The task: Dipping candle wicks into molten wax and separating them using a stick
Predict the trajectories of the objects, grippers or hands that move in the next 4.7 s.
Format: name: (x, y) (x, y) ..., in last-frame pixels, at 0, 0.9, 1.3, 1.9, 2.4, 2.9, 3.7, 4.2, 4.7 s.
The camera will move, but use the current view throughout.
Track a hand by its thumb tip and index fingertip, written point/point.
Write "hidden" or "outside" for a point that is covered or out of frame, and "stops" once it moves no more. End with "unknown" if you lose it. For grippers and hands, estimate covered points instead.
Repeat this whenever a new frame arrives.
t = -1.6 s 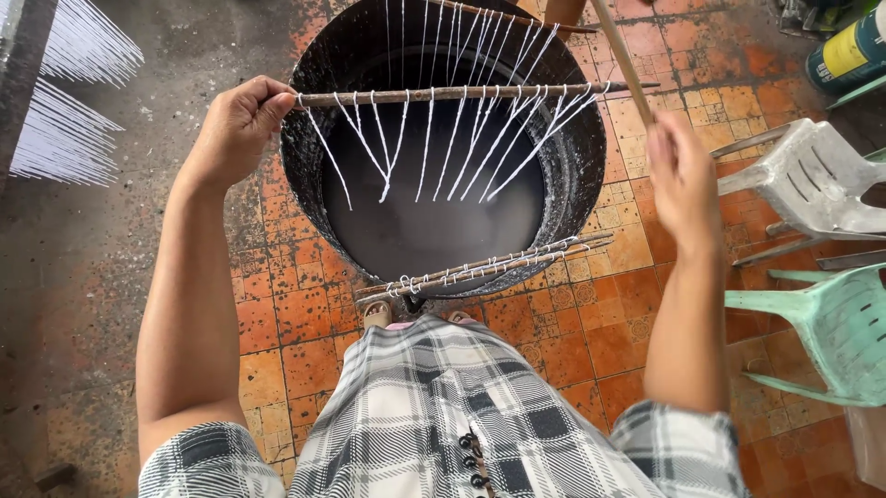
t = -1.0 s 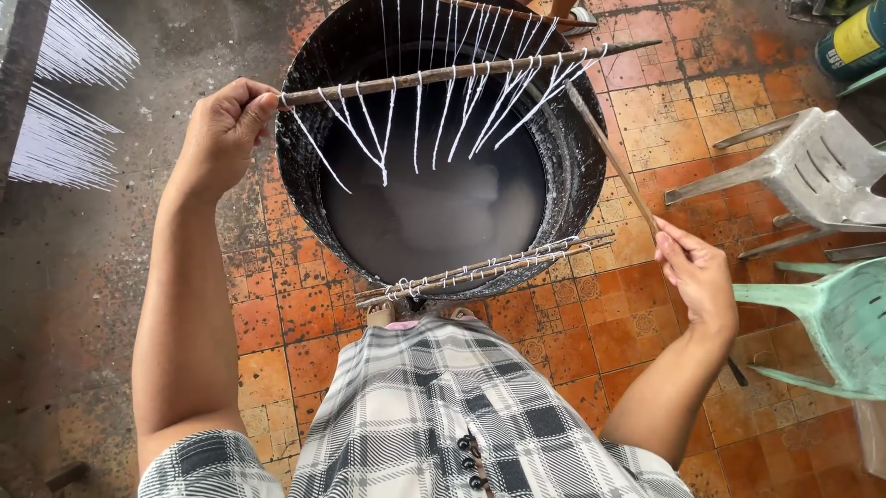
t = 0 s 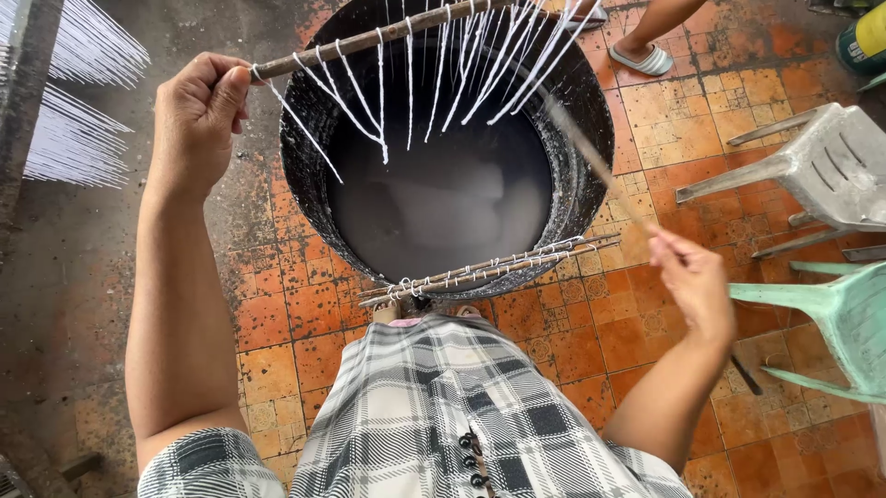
wooden rod with hanging white wicks: (443, 15) (483, 61) (470, 17) (467, 22) (458, 24) (445, 24) (447, 26) (441, 20) (446, 14)
thin wooden stick with waxy tip: (651, 235) (620, 249) (612, 254) (615, 216) (631, 210) (632, 218) (605, 209) (633, 216) (588, 214)
left hand: (245, 70)/(257, 82) (301, 99)/(309, 111) (290, 60)/(298, 76) (290, 72)/(298, 82) (286, 73)/(291, 85) (273, 80)/(281, 94) (277, 82)/(285, 94) (272, 75)/(280, 89) (283, 68)/(291, 82)
right hand: (654, 246)/(651, 225) (602, 231)/(599, 213) (583, 234)/(577, 224) (599, 199)/(593, 179) (626, 207)/(620, 182) (631, 220)/(627, 192) (588, 194)/(582, 177) (630, 218)/(626, 187) (568, 197)/(563, 188)

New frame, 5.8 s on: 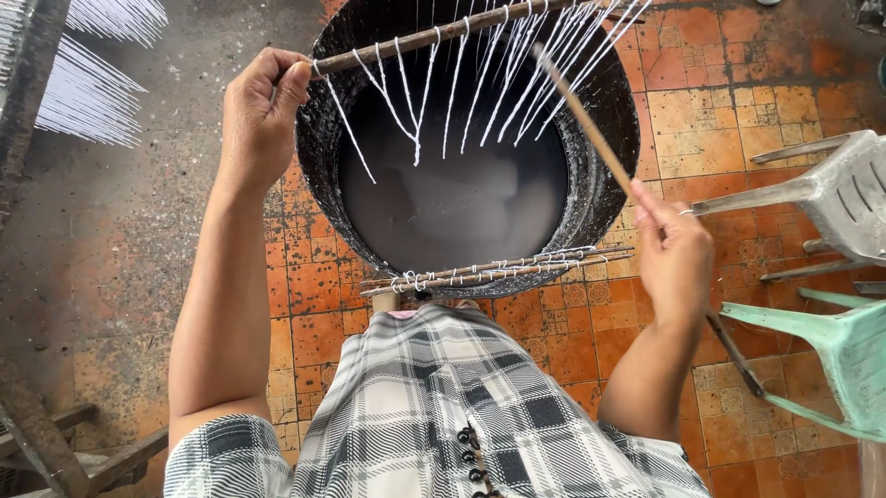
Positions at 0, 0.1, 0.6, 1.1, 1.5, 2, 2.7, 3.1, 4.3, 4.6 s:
thin wooden stick with waxy tip: (647, 214) (630, 227) (587, 242) (623, 192) (589, 225) (584, 255) (542, 242) (548, 253) (550, 260) (537, 216)
left hand: (305, 67)/(312, 80) (305, 66)/(313, 79) (305, 53)/(315, 67) (316, 61)/(326, 72) (318, 58)/(328, 71) (318, 58)/(326, 70) (325, 70)/(334, 83) (321, 65)/(329, 77) (321, 70)/(330, 84) (317, 77)/(326, 89)
right hand: (638, 212)/(639, 183) (619, 220)/(616, 195) (563, 222)/(555, 215) (628, 206)/(627, 174) (574, 210)/(566, 194) (559, 236)/(549, 223) (523, 227)/(514, 211) (517, 234)/(509, 227) (531, 252)/(518, 231) (550, 236)/(543, 206)

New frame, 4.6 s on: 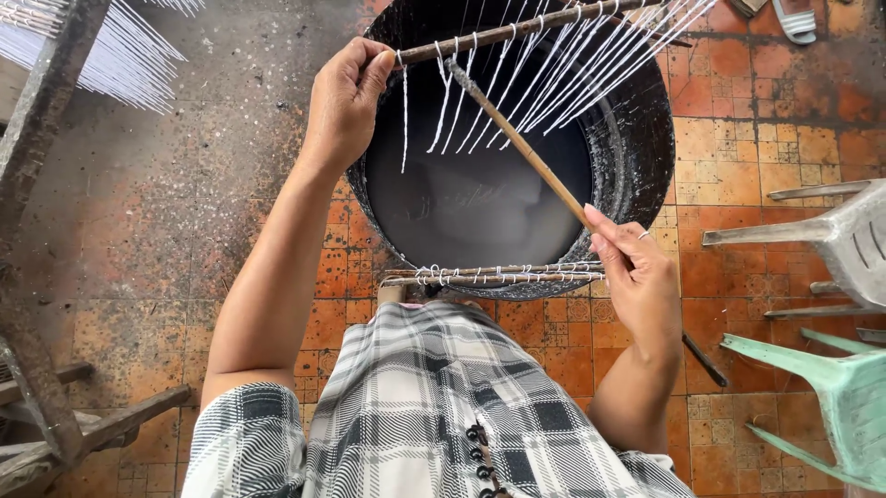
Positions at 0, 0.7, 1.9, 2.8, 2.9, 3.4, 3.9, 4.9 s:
wooden rod with hanging white wicks: (554, 19) (562, 23) (606, 69) (593, 75) (599, 75) (592, 80) (593, 81) (591, 72)
thin wooden stick with waxy tip: (584, 219) (562, 258) (535, 88) (621, 112) (709, 105) (721, 93) (699, 98) (767, 75)
left hand: (388, 57)/(394, 70) (389, 60)/(395, 72) (410, 88)/(413, 103) (404, 87)/(409, 98) (403, 88)/(408, 99) (397, 91)/(402, 103) (394, 92)/(399, 107) (382, 89)/(388, 99)
right hand: (596, 240)/(592, 209) (543, 243)/(534, 224) (501, 84)/(496, 72) (584, 92)/(582, 73) (677, 78)/(688, 56) (690, 80)/(696, 61) (667, 84)/(669, 65) (759, 99)/(789, 69)

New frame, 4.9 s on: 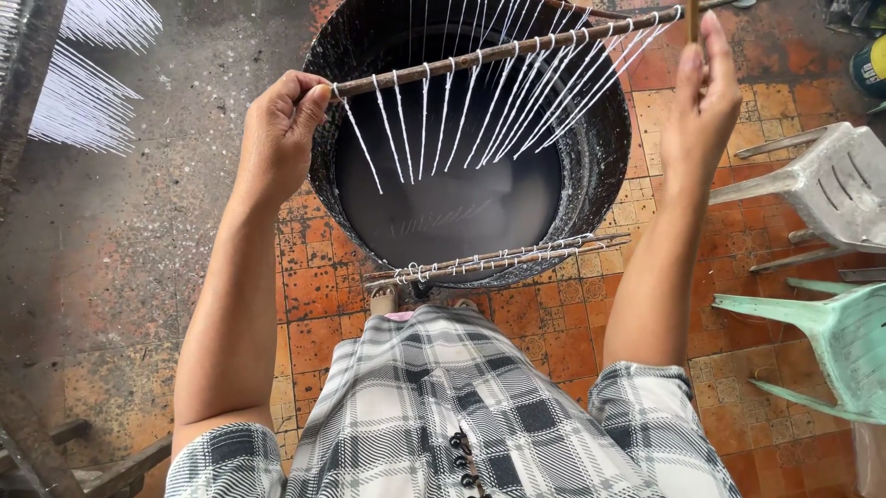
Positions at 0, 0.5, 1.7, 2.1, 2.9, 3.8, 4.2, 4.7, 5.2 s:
wooden rod with hanging white wicks: (523, 47) (522, 45) (507, 44) (505, 20) (513, 20) (544, 61) stops
thin wooden stick with waxy tip: (692, 28) (680, 25) (621, 229) (610, 246) (639, 254) (645, 61) (647, 65) (632, 67) (628, 79)
left hand: (324, 91)/(333, 100) (323, 89)/(330, 103) (329, 89)/(335, 100) (324, 66)/(332, 78) (328, 67)/(334, 81) (344, 93)/(349, 94) stops
right hand: (689, 52)/(711, 20) (673, 44)/(661, 16) (613, 220)/(611, 204) (586, 221)/(581, 217) (608, 231)/(606, 223) (620, 58)/(615, 45) (621, 67)/(628, 36) (624, 91)/(625, 65) (620, 104)/(622, 78)

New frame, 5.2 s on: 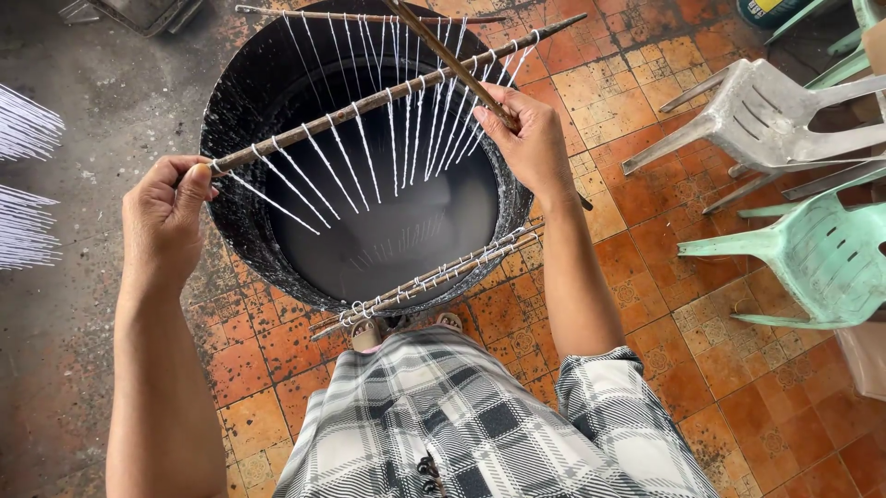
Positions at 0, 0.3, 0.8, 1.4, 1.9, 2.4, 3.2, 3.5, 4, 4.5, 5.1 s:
wooden rod with hanging white wicks: (396, 93) (391, 93) (395, 92) (402, 88) (402, 82) (347, 78) outside outside outside outside outside
thin wooden stick with waxy tip: (478, 89) (479, 98) (428, 73) (401, 82) (384, 92) (458, 47) (162, 275) outside outside outside outside
left hand: (202, 168)/(214, 173) (193, 174)/(208, 179) (196, 182)/(209, 186) (192, 181)/(209, 190) (198, 191)/(215, 197) (133, 248)/(149, 257) outside outside outside outside outside
right hand: (477, 113)/(473, 88) (479, 122)/(478, 95) (426, 105)/(411, 83) (411, 114)/(403, 75) (399, 124)/(385, 83) (431, 78)/(408, 67) (55, 220)/(103, 241) outside outside outside outside

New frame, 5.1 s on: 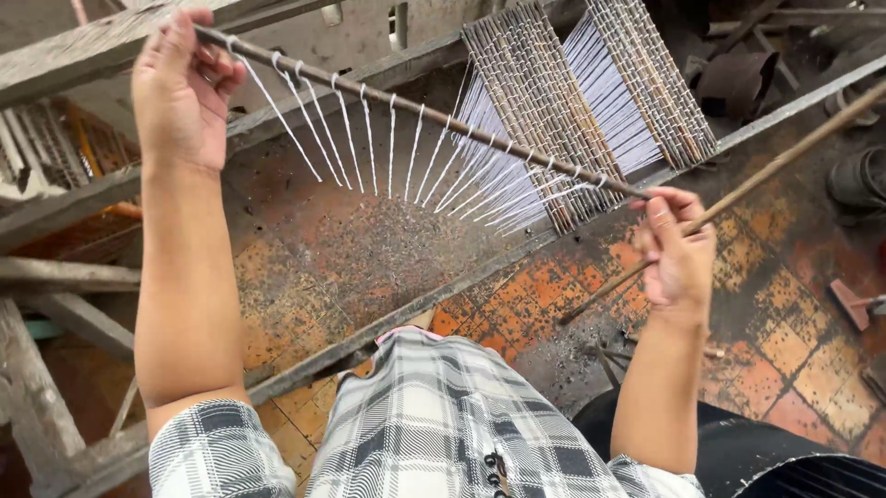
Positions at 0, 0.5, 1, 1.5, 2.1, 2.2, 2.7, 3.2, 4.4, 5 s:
wooden rod with hanging white wicks: (429, 113) (446, 166) (471, 154) (480, 145) (487, 151) stops
thin wooden stick with waxy tip: (741, 191) (556, 209) (571, 211) (565, 208) (568, 213) (577, 228) (641, 358) (583, 375) (430, 219) (429, 219)
left hand: (184, 18)/(204, 21) (360, 57)/(360, 59) (413, 42)/(414, 49) (425, 34)/(439, 33) (417, 49)/(424, 39) (408, 67)/(412, 54) (466, 243)/(470, 241) (489, 420)/(499, 408) (388, 250)/(392, 249) (398, 241)/(397, 247)
right hand: (652, 202)/(655, 198) (547, 248)/(549, 243) (544, 242)/(545, 243) (539, 237)/(543, 235) (537, 240)/(546, 233) (545, 247)/(552, 243) (613, 362)/(599, 349) (578, 457)/(578, 434) (494, 324)/(495, 315) (501, 301)/(501, 293)

